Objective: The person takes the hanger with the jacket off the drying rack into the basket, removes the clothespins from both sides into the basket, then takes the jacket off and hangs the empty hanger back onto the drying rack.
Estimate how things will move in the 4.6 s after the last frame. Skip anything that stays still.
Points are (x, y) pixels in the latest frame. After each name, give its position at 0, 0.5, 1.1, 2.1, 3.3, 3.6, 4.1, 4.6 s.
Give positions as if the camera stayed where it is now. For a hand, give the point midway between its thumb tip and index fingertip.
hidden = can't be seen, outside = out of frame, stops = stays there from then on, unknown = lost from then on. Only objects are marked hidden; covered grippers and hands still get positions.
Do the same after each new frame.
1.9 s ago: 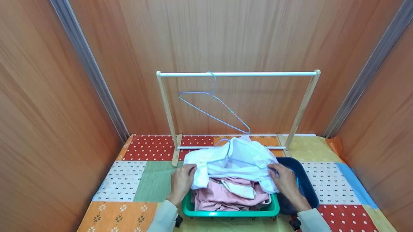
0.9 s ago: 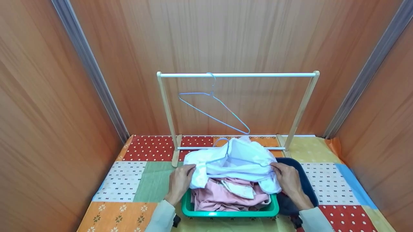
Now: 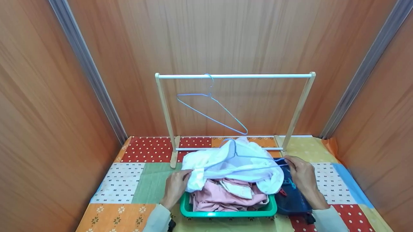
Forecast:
blue wire hanger with notched shoulders: (237, 161) (246, 161) (255, 160) (270, 154) (298, 118) (297, 112) (288, 106) (277, 102)
right hand: (283, 159) (294, 160) (306, 157) (325, 152) (343, 148) (340, 144) (330, 134) (315, 128)

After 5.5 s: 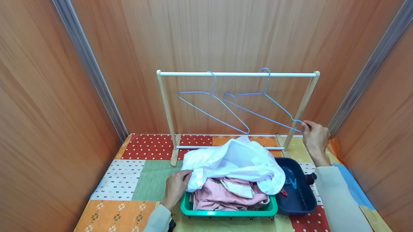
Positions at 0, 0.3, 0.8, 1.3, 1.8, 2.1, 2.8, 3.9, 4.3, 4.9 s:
left hand: (189, 173) (189, 173) (189, 173) (186, 171) (180, 170) (180, 173) (199, 178) (192, 174) (188, 164) (192, 169)
right hand: (301, 123) (297, 125) (297, 129) (286, 152) (271, 166) (269, 166) (249, 179) (252, 176) (270, 160) (267, 161)

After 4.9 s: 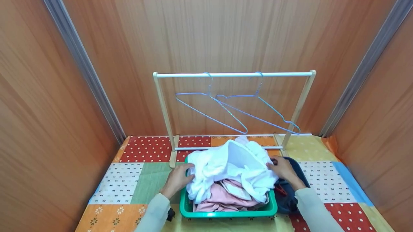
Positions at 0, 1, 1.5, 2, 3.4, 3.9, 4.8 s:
left hand: (191, 171) (203, 174) (211, 196) (205, 180) (197, 167) (202, 164) (209, 198)
right hand: (265, 161) (248, 164) (232, 193) (242, 178) (255, 159) (254, 152) (232, 189)

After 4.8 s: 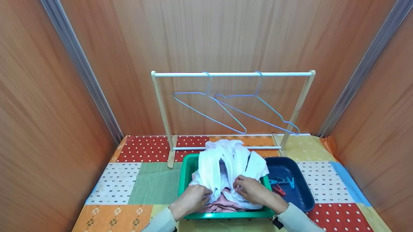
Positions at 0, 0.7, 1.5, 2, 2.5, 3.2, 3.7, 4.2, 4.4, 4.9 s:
white jacket: (228, 170) (225, 173) (226, 173) (228, 173) (226, 171) (223, 172) (220, 176) stops
left hand: (208, 199) (202, 173) (204, 155) (204, 161) (207, 154) (212, 182) (214, 204) (194, 171) (190, 160) (188, 161)
right hand: (231, 189) (243, 172) (248, 151) (251, 153) (247, 147) (234, 173) (229, 196) (235, 176) (235, 168) (236, 167)

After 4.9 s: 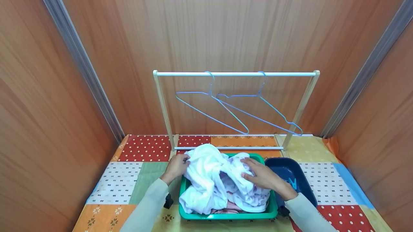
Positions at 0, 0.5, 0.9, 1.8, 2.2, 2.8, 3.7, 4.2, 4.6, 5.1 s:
left hand: (190, 161) (209, 175) (216, 196) (205, 178) (192, 157) (187, 158) (214, 191) (205, 176) (198, 159) (201, 162)
right hand: (238, 168) (231, 181) (225, 194) (231, 178) (237, 165) (236, 168) (223, 191) (230, 180) (240, 169) (242, 171)

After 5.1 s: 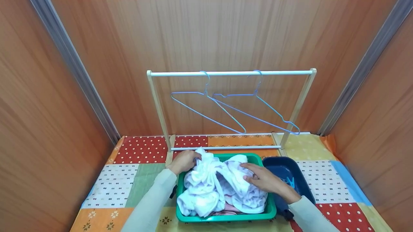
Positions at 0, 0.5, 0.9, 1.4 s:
left hand: (198, 163) (203, 172) (207, 188) unknown
right hand: (239, 171) (234, 182) (231, 191) unknown

